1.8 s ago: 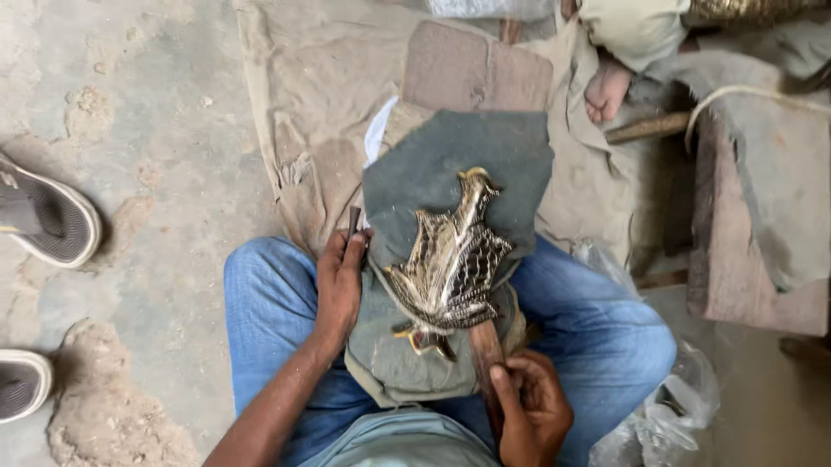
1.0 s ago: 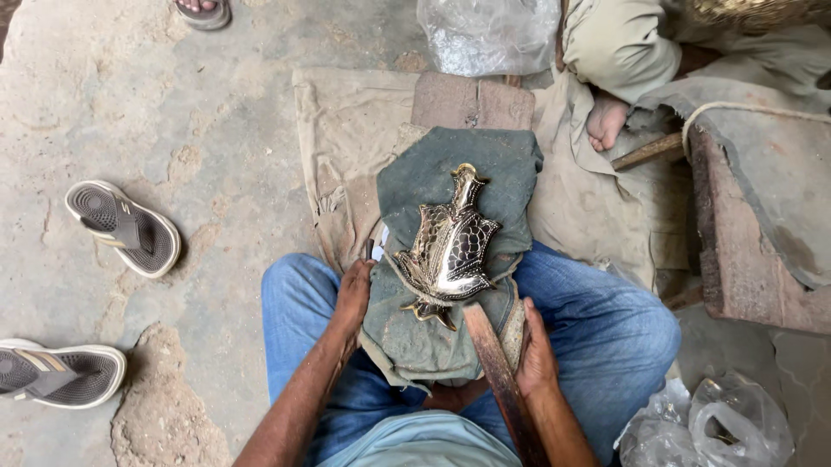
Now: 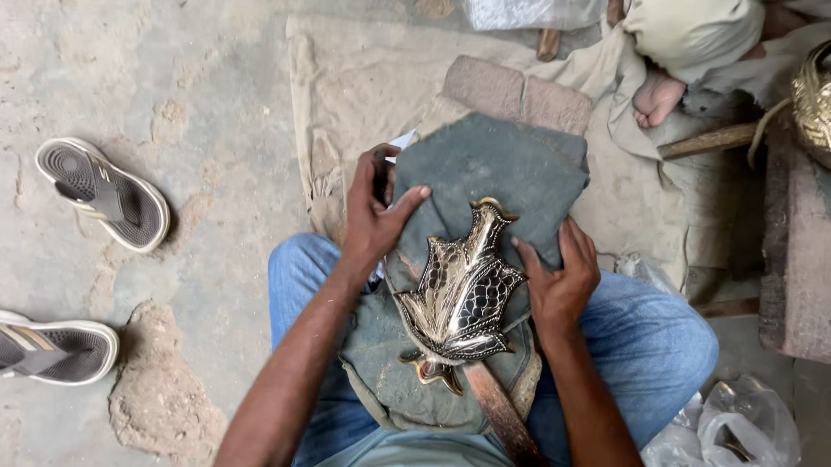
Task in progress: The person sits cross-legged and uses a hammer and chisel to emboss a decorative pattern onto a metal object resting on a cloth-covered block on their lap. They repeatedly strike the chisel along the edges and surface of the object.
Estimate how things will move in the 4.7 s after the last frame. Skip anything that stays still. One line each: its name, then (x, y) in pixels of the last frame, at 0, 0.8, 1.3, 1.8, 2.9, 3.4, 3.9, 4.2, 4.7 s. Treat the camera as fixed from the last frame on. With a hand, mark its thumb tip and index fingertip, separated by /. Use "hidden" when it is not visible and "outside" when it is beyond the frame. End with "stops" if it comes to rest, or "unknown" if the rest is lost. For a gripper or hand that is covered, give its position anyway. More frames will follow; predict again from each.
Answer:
metal chisel: (380, 179) (431, 375) (422, 352) hidden (321, 350) (380, 303) (397, 338) (399, 289) (481, 295)
wooden mallet stick: (501, 413) (501, 413) (501, 413) (501, 413) (513, 448) (581, 415) (569, 415) (553, 419) (622, 384)
ornate embossed brass piece: (462, 296) (453, 288) (452, 285) (462, 302) (435, 292) stops
left hand: (428, 193)/(395, 153) (427, 386)/(443, 355) (409, 383)/(434, 356) (397, 339)/(410, 323) (323, 340)/(338, 331) (380, 325)/(384, 309) (411, 334)/(407, 325) (401, 294)/(405, 284) (469, 325)/(485, 290)
right hand: (521, 242)/(562, 210) (525, 241)/(535, 220) (459, 160)/(507, 125) (503, 330)/(501, 310) outside/(521, 436) (566, 411)/(565, 392) (539, 423)/(548, 403) (520, 455)/(528, 429) (558, 443)/(576, 400)

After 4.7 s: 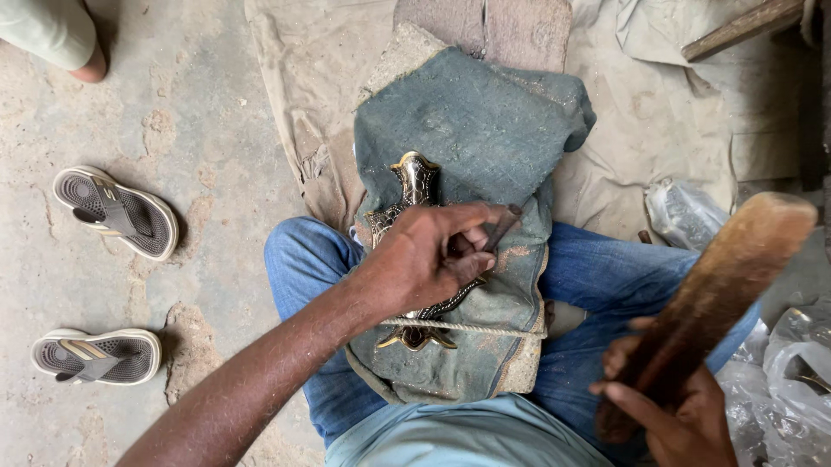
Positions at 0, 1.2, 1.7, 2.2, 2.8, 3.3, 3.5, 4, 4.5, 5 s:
metal chisel: (500, 230) (514, 243) (510, 244) (507, 247) (506, 244) (505, 246) (504, 241) (499, 239) (500, 242) (489, 237)
wooden mallet stick: (701, 318) (657, 257) (643, 265) (600, 267) (594, 267) (613, 254) (604, 257) (595, 256) (671, 285) (681, 236)
left hand: (487, 267)/(505, 222) (503, 270)/(530, 223) (501, 270)/(529, 223) (490, 273)/(515, 230) (493, 270)/(516, 230) (484, 273)/(503, 234) (496, 269)/(513, 222) (484, 269)/(506, 217) (488, 270)/(509, 224) (471, 263)/(486, 223)
right hand: (614, 387)/(639, 337) (618, 322)/(628, 287) (608, 332)/(614, 296) (597, 332)/(601, 298) (599, 335)/(597, 300) (604, 322)/(605, 276) (600, 326)/(602, 282) (598, 319)/(603, 281) (620, 313)/(650, 280) (604, 321)/(629, 269)

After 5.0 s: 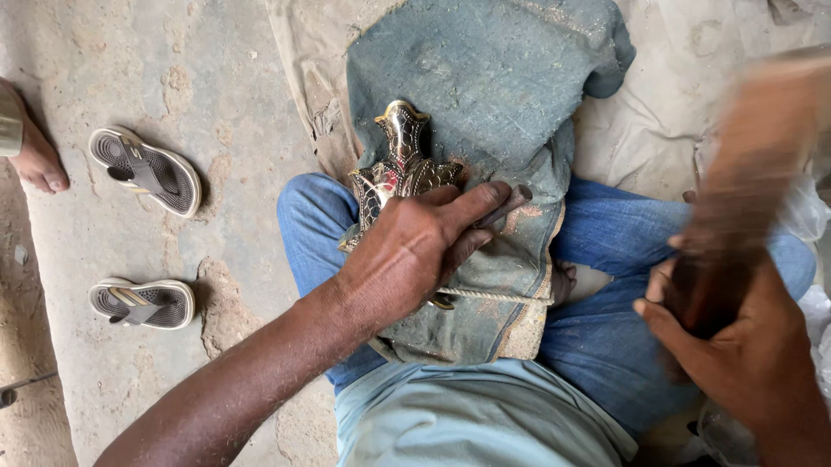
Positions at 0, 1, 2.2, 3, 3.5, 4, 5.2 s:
metal chisel: (504, 209) (494, 206) (471, 194) stops
wooden mallet stick: (738, 214) (625, 208) (661, 177) (627, 171) (623, 168) (603, 209) (603, 208)
left hand: (483, 239)/(501, 193) (484, 231)/(502, 181) (467, 228)/(469, 183) (463, 232)/(473, 181) (466, 228)/(472, 175) (465, 231)/(472, 179) (459, 235)/(464, 189)
right hand: (645, 302)/(682, 242) (651, 286)/(668, 237) (648, 261)/(675, 204) (649, 250)/(646, 179) (647, 256)/(646, 178) (634, 263)/(645, 186) (636, 260)/(643, 182)

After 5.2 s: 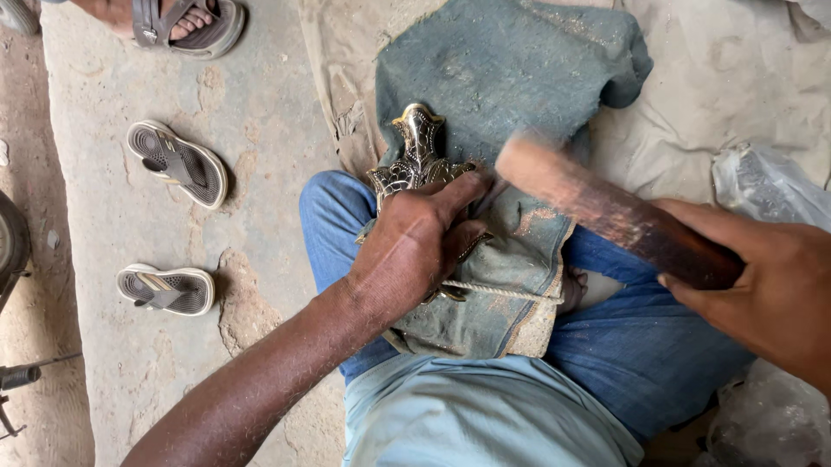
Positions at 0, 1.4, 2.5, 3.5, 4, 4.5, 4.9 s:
metal chisel: (488, 196) (488, 206) (501, 184) (512, 196) (513, 201) (512, 209) (518, 209)
wooden mallet stick: (621, 215) (725, 168) (751, 307) (750, 175) (754, 216) (676, 231) (700, 223)
left hand: (478, 232)/(485, 186) (481, 236)/(490, 191) (502, 216)/(502, 178) (498, 230)/(511, 183) (501, 231)/(516, 194) (497, 237)/(512, 193) (506, 234)/(523, 190)
right hand: (652, 268)/(662, 191) (660, 274)/(674, 219) (721, 295)/(785, 216) (679, 276)/(698, 229) (689, 292)/(728, 239) (664, 321)/(694, 279) (644, 313)/(670, 276)

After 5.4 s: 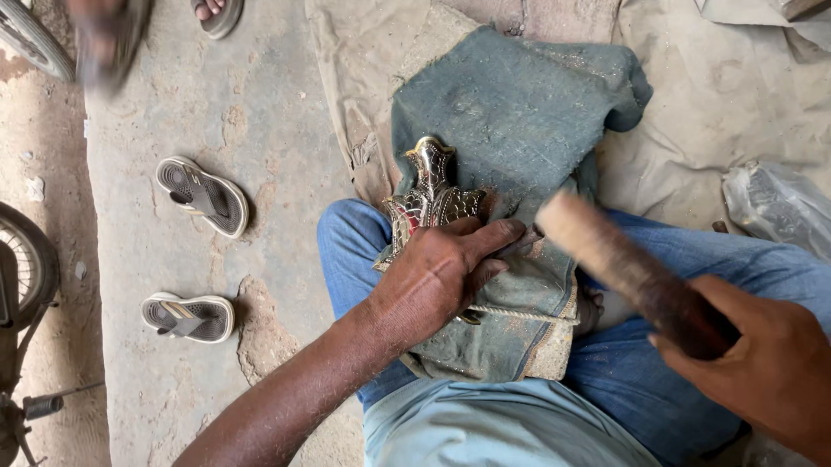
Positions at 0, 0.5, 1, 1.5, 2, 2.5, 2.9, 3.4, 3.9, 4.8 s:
metal chisel: (519, 241) (514, 241) (513, 244) (515, 240) (503, 246) (520, 270) (523, 271) (525, 271) (529, 277) (524, 272)
wooden mallet stick: (636, 276) (718, 259) (625, 273) (627, 275) (755, 319) (670, 303) (633, 308) (690, 312) (640, 317) (717, 319)
left hand: (504, 268)/(524, 231) (502, 266)/(518, 229) (496, 271)/(514, 233) (497, 269)/(510, 234) (493, 276)/(503, 232) (502, 289)/(526, 257) (498, 288)/(529, 259) (502, 281)/(537, 259) (509, 293)/(542, 261) (506, 292)/(542, 252)
right hand: (655, 343)/(675, 309) (647, 329)/(668, 296) (643, 335)/(662, 305) (652, 343)/(667, 313) (672, 321)/(697, 314) (620, 378)/(646, 349) (630, 380)/(658, 350) (628, 377)/(653, 355) (622, 381)/(646, 363) (618, 365)/(642, 355)

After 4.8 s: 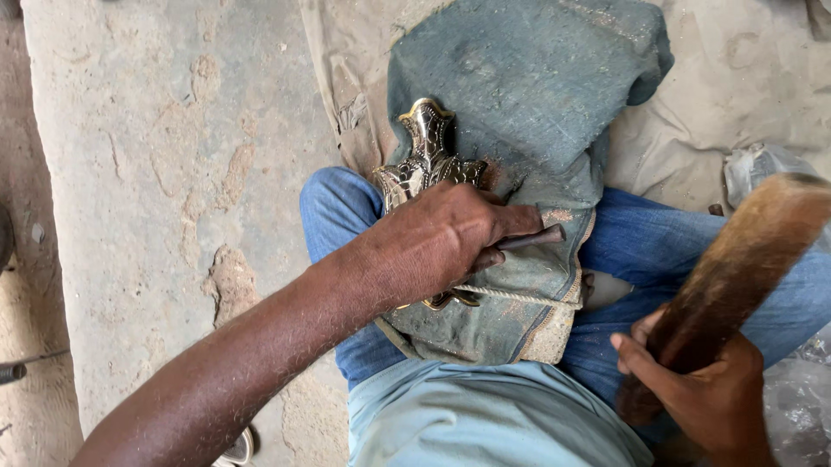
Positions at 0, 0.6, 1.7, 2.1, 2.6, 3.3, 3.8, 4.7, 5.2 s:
metal chisel: (530, 239) (526, 234) (458, 205) (521, 189) (529, 190) (519, 192) (563, 228) (568, 221) (527, 211)
wooden mallet stick: (721, 296) (714, 288) (709, 305) (784, 213) (681, 194) (734, 271) (723, 320) (733, 350) (773, 251)
left hand: (509, 259)/(551, 217) (511, 252)/(544, 214) (462, 241)/(461, 198) (513, 227)/(520, 188) (523, 223)/(545, 177) (509, 230)/(523, 183) (543, 251)/(585, 209) (545, 243)/(596, 233) (524, 235)/(540, 190)
right hand: (614, 339)/(639, 329) (627, 338)/(648, 325) (662, 343)/(680, 309) (692, 310)/(722, 271) (707, 278)/(710, 221) (654, 336)/(679, 299) (627, 360)/(656, 337) (630, 375)/(646, 374) (663, 322)/(713, 275)

